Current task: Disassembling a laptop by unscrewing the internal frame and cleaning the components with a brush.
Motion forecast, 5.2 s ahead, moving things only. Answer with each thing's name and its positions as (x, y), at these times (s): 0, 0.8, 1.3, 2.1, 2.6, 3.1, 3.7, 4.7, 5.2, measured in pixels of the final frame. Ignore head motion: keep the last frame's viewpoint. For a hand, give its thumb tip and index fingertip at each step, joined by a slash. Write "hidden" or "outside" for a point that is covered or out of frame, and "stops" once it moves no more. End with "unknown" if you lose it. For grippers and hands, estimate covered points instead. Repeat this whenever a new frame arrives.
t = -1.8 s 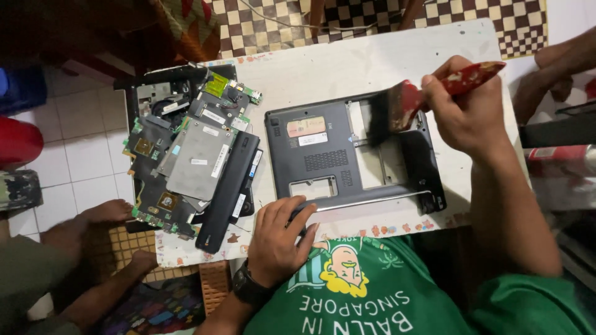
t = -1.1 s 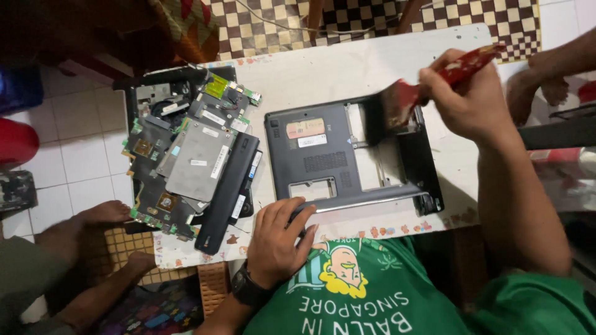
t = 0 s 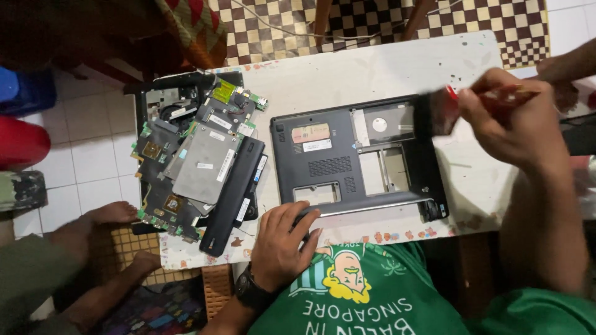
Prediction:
red-handled paintbrush: (466, 105) (437, 117) (405, 142) (406, 135) (386, 200) (364, 191) (334, 211) (359, 179) (377, 181)
left hand: (320, 231)/(318, 212) (319, 230)/(318, 212) (319, 229)/(317, 212) (318, 229)/(317, 211) (323, 234)/(315, 213) (315, 235)/(295, 213) (309, 240)/(291, 223) stops
right hand: (467, 89)/(473, 101) (429, 115)/(434, 115) (407, 148)/(406, 136) (405, 152)/(402, 143) (389, 210)/(380, 198) (390, 207)/(366, 197) (346, 231)/(325, 217) (359, 184)/(355, 180) (375, 187)/(374, 184)

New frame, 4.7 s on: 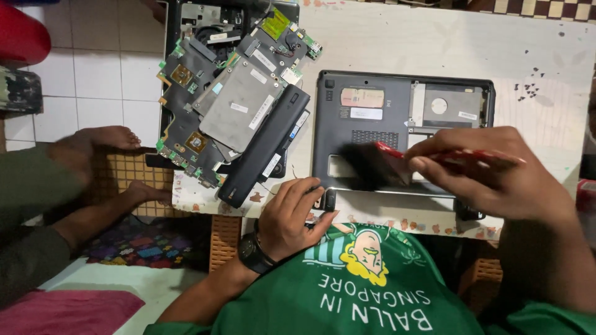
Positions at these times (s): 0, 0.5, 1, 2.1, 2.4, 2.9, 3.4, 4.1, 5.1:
red-handled paintbrush: (424, 162) (440, 168) (448, 182) (390, 191) (395, 184) (422, 159) (474, 111) (527, 142) (559, 164)
right hand: (423, 167)/(416, 162) (437, 175)/(432, 170) (434, 179)/(430, 183) (411, 198)/(381, 187) (395, 190)/(380, 184) (422, 157)/(414, 157) (465, 116)/(454, 118) (525, 144)/(503, 139) (565, 162)/(557, 153)

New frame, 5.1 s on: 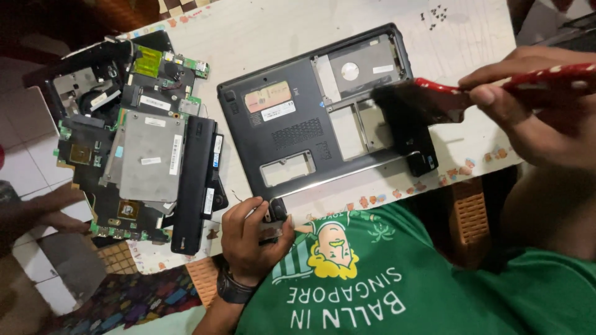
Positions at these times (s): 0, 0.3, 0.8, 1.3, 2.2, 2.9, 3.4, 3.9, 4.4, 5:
red-handled paintbrush: (470, 95) (459, 145) (441, 161) (410, 60) (386, 91) (390, 95) (378, 50) (364, 50) (378, 83) (306, 98)
right hand: (472, 93)/(466, 82) (454, 155)/(434, 142) (457, 177)/(422, 148) (414, 95)/(403, 60) (389, 97)/(376, 79) (389, 102)/(370, 92) (371, 61)/(363, 49) (361, 54)/(360, 59) (365, 57)/(365, 72) (331, 124)/(296, 101)

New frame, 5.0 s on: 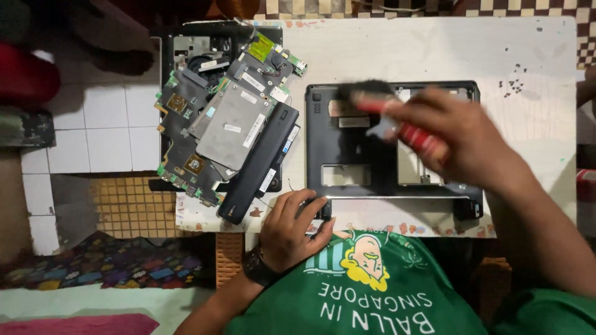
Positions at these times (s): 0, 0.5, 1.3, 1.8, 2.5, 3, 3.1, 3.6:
red-handled paintbrush: (396, 119) (370, 165) (428, 167) (426, 185) (386, 168) (424, 139) (474, 129) (487, 143)
right hand: (408, 148)/(387, 119) (396, 191)/(362, 167) (420, 169)/(411, 168) (427, 183)/(424, 192) (384, 175)/(370, 172) (430, 147)/(419, 142) (464, 128)/(456, 122) (490, 131)/(481, 140)

